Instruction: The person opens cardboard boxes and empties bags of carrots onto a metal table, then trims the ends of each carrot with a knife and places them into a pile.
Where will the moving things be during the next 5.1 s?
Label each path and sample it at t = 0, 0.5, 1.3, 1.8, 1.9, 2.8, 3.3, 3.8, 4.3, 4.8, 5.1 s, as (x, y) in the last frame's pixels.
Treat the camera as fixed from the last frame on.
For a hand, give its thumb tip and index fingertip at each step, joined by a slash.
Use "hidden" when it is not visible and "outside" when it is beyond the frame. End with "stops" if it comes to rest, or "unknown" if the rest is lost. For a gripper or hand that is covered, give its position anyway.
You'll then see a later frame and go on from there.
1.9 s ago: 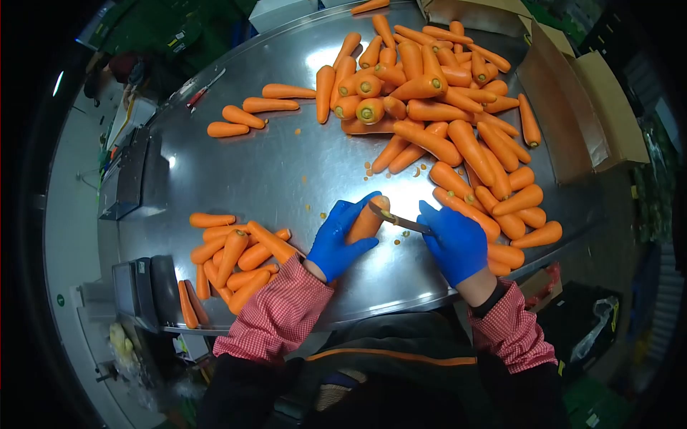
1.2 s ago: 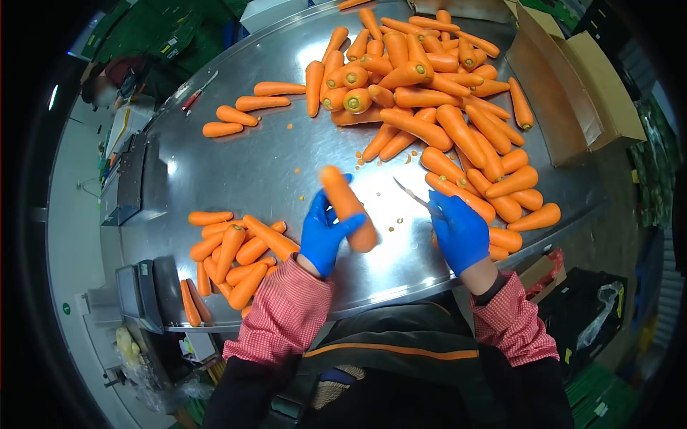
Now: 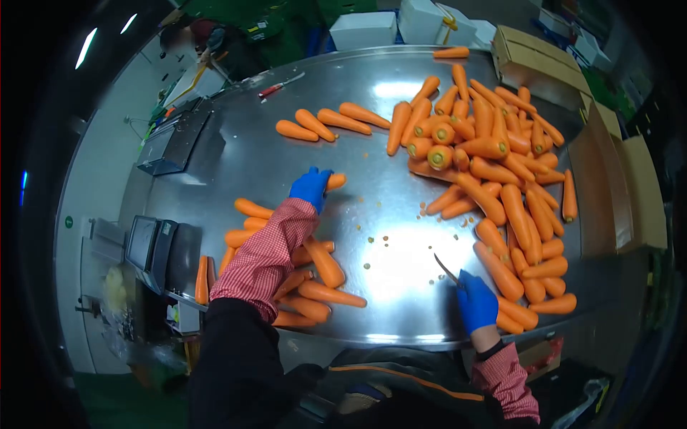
curved trimming knife: (448, 270) (428, 257) (413, 256) (449, 288) (447, 302) (589, 371) (602, 370) (634, 344) (636, 366) (640, 355) (653, 326)
thick carrot: (325, 183) hidden hidden (298, 206) stops
short carrot: (296, 131) (291, 129) (337, 163) (367, 222) (371, 227) hidden hidden hidden hidden hidden hidden
tapered carrot: (316, 124) (316, 124) (350, 151) (374, 207) (381, 211) hidden hidden hidden hidden hidden hidden
left hand: (326, 195)/(330, 175) (308, 147)/(307, 121) (343, 168)/(343, 145) (378, 230)/(366, 190) (387, 235)/(374, 201) (577, 354)/(582, 344) (620, 329)/(624, 324) (642, 315)/(644, 312) (652, 324)/(650, 322) (648, 318)/(648, 315) (644, 309)/(642, 302)
right hand: (462, 289)/(463, 275) (444, 269)/(441, 259) (427, 263)/(426, 257) (457, 306)/(459, 294) (459, 318)/(462, 310) (585, 374)/(580, 369) (607, 363)/(603, 359) (634, 343)/(631, 340) (636, 363)/(637, 359) (640, 351)/(639, 348) (653, 322)/(652, 319)

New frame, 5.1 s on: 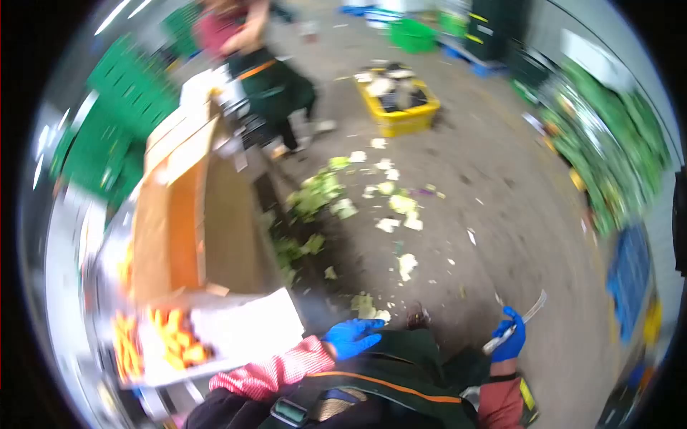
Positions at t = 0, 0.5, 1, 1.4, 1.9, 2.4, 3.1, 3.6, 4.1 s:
curved trimming knife: (520, 320) (319, 314) (199, 382) (174, 366) (144, 339) (119, 358) (130, 353) (133, 344) (152, 351)
orange carrot: (167, 360) (167, 360) (167, 360) (166, 360) (144, 358) (128, 360) (126, 348) (118, 345) (114, 349)
left hand: (378, 340)/(383, 322) (304, 370)/(301, 352) (183, 401)/(172, 391) (168, 363)/(165, 353) (143, 358)/(140, 348) (132, 365)/(127, 354) (119, 342)/(127, 339) (119, 347)/(121, 341) (157, 337)/(157, 332)
right hand: (517, 314)/(510, 310) (321, 325)/(314, 320) (204, 387)/(200, 385) (178, 374)/(178, 372) (149, 349)/(151, 351) (125, 358)/(116, 350) (134, 358)/(128, 348) (139, 352)/(132, 342) (154, 359)/(152, 352)

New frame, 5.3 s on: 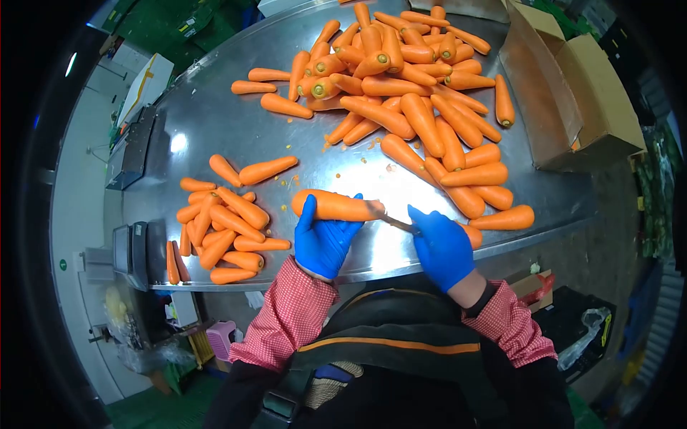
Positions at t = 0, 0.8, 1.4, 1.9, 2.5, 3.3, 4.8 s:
curved trimming knife: (395, 222) (406, 214) (455, 210) (408, 199) (385, 184) (351, 217) hidden
long carrot: (337, 207) (242, 204) (262, 175) stops
orange carrot: (407, 158) (407, 158) (398, 172) (378, 204) (389, 218) (320, 220) hidden
large carrot: (422, 124) (422, 124) (422, 124) (422, 124) (422, 124) (422, 124) (416, 160)
left hand: (308, 198)/(338, 192) (223, 196)/(240, 183) (391, 175)/(397, 161) (381, 229)/(378, 193) (396, 241)/(391, 205) (289, 211)/(316, 202) (405, 155)/(421, 142)
right hand: (417, 235)/(412, 210) (426, 229)/(425, 215) (469, 233)/(470, 224) (437, 209)/(440, 188) (402, 216)/(426, 166) (381, 219)/(372, 194) (529, 170)/(514, 171)

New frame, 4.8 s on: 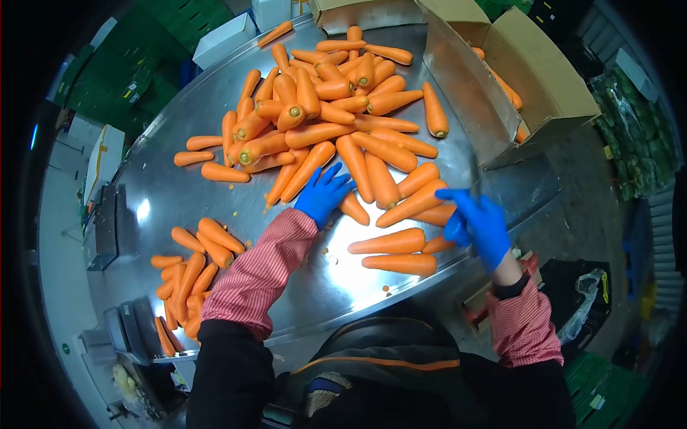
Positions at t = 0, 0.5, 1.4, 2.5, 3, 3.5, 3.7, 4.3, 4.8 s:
curved trimming knife: hidden (344, 245) (313, 247) hidden (351, 244) (322, 276) (318, 270) (375, 248) (432, 229)
large carrot: (350, 205) (337, 251) (281, 279) hidden hidden hidden hidden hidden hidden
thick tapered carrot: (391, 242) (391, 242) (391, 242) (346, 256) (319, 284) (296, 264) (299, 272) (222, 257) hidden
orange carrot: (413, 203) (413, 203) (413, 203) (413, 203) (413, 203) (413, 203) (413, 203) (413, 203) (392, 211)
left hand: (340, 201)/(352, 184) (347, 274)/(337, 236) (256, 278)/(276, 263) (354, 263)/(346, 237) (327, 287)/(317, 262) (266, 271)/(286, 256) (273, 278)/(292, 263) (221, 244)/(231, 238) (380, 224)/(373, 204)
right hand: (458, 196)/(444, 199) (382, 247)/(372, 225) (341, 254)/(332, 234) (406, 262)/(404, 247) (376, 256)/(373, 237) (348, 274)/(341, 253) (346, 263)/(337, 246) (395, 263)/(391, 247) (439, 250)/(434, 240)

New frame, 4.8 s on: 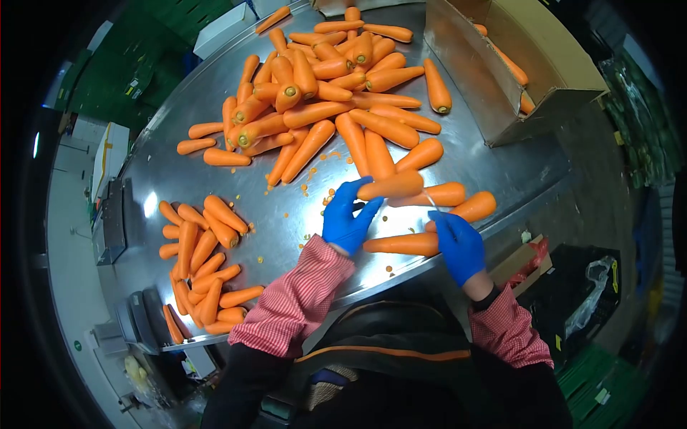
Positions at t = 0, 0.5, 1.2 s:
curved trimming knife: (434, 205) (349, 224) (412, 204)
orange carrot: (391, 187) (341, 230) hidden
left hand: (378, 200)/(370, 179) (351, 235)/(349, 210) (362, 139)/(343, 143)
right hand: (441, 227)/(436, 217) (390, 220)/(377, 199) (429, 220)/(429, 211)

